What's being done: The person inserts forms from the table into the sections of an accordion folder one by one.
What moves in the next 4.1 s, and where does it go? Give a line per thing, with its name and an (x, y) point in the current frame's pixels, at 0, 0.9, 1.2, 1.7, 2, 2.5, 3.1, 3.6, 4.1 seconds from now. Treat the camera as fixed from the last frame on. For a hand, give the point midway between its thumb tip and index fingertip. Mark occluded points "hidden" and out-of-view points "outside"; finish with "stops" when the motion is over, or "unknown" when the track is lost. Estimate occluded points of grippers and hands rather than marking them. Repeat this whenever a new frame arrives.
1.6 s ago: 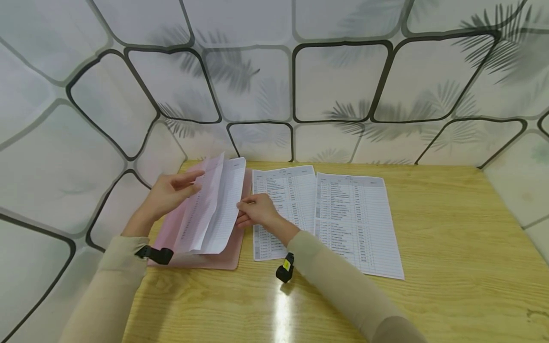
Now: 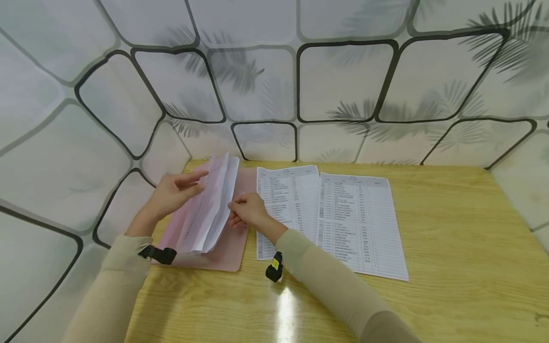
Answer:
right hand: (228, 206) (234, 204) (239, 202) (263, 194) (284, 189) (322, 188) (356, 188) (378, 192) (385, 197)

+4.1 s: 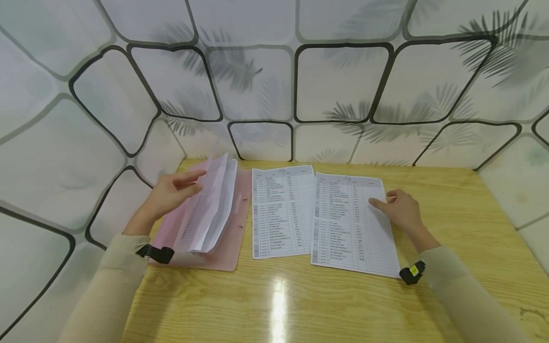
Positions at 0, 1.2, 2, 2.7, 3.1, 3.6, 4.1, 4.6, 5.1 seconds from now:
printed paper form: (353, 223) (355, 225) (355, 225) (350, 222) (343, 216) (325, 209) (301, 205) (282, 204) (272, 205)
right hand: (379, 197) (377, 205) (385, 206) (380, 206) (373, 200) (355, 194) (331, 190) (313, 188) (303, 188)

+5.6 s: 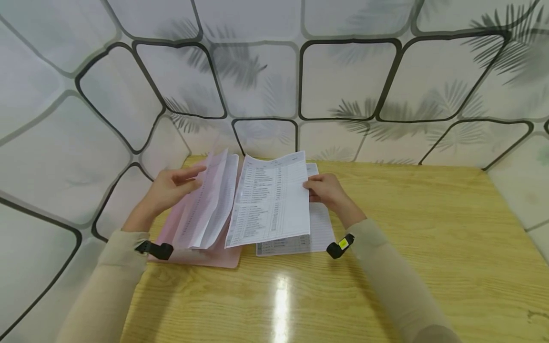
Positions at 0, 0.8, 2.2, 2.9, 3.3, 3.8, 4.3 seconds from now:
printed paper form: (270, 200) (269, 203) (259, 198) (249, 199) (248, 200) (250, 202) (245, 205)
right hand: (304, 182) (302, 182) (291, 182) (279, 186) (279, 186) (279, 186) (273, 191)

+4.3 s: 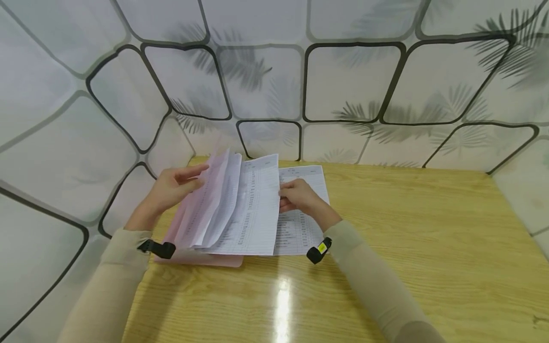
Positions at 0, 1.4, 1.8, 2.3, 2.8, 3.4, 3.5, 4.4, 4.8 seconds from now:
printed paper form: (249, 206) (241, 208) (240, 208) (238, 208) (236, 208) stops
right hand: (277, 191) (258, 194) (253, 195) (248, 196) (244, 197) (241, 198) (240, 198) (247, 195) (265, 191)

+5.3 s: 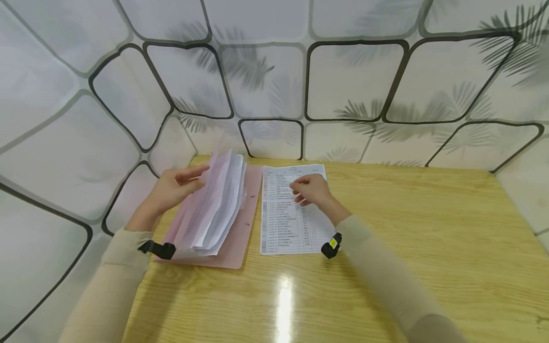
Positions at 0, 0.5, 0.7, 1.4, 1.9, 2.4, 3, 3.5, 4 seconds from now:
right hand: (291, 185) (315, 182) (320, 183) (321, 197) (322, 198) (325, 193) (331, 193) (332, 190) (328, 186)

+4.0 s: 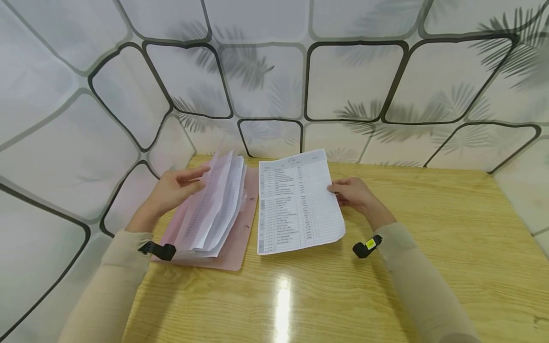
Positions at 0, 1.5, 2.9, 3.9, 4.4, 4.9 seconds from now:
printed paper form: (298, 203) (274, 205) (268, 204) (259, 207) (255, 211) (254, 211)
right hand: (327, 186) (302, 184) (298, 188) (286, 193) (281, 197) (281, 197)

